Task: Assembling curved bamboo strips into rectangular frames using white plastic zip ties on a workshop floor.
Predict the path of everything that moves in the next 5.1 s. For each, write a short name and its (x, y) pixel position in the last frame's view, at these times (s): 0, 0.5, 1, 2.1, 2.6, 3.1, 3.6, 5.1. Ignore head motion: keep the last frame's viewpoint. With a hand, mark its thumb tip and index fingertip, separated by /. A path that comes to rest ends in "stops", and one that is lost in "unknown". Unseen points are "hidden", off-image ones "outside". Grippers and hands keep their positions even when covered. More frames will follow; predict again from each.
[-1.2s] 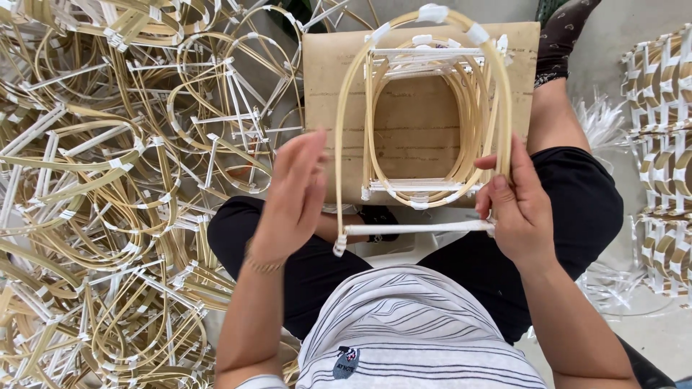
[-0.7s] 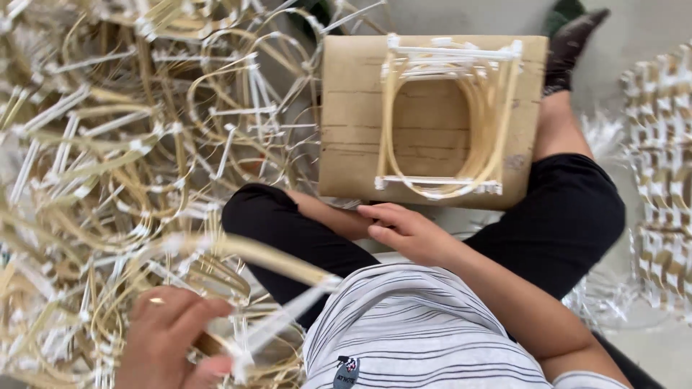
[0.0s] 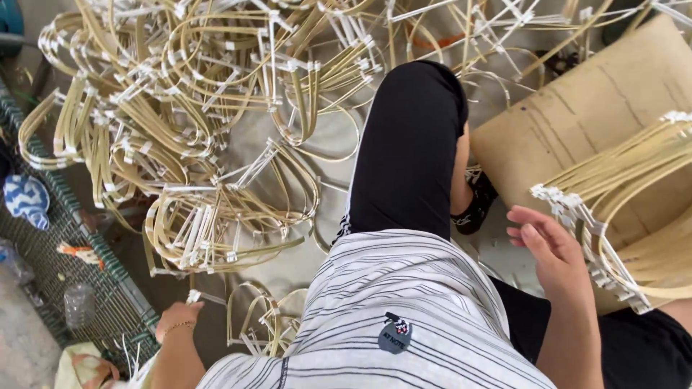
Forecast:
bunch of U-shaped bamboo frames: (308, 92) (315, 64) (303, 59) outside outside outside outside outside
left hand: (209, 298)/(190, 305) (323, 130)/(303, 120) (295, 98)/(293, 98) outside (551, 180)/(593, 151) (639, 214)/(683, 185) (605, 205)/(635, 177) (592, 122)/(603, 97)
right hand: (528, 230)/(518, 213) (547, 239)/(539, 221) (539, 238)/(533, 222) (545, 344)/(534, 326) (627, 353)/(675, 333) (668, 368)/outside (649, 324)/outside (613, 294)/(601, 272)

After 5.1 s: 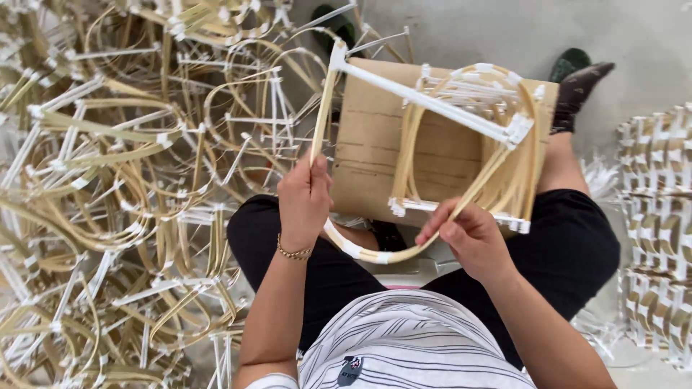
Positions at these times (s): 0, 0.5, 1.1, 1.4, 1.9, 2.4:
bunch of U-shaped bamboo frames: (411, 162) (492, 126) (475, 138) (487, 146) stops
greenish bamboo frame with white crossbar: hidden hidden hidden hidden (265, 166) (288, 191)
left hand: (320, 158)/(315, 138) (419, 144)/(406, 104) (410, 152)/(398, 119) (346, 144)/(327, 127) (281, 163)/(282, 164) (252, 214)/(244, 190)
right hand: (449, 224)/(434, 216) (532, 161)/(568, 121) (511, 171)/(545, 137) (554, 197)/(582, 167) (535, 228)/(545, 208) (437, 290)/(434, 261)

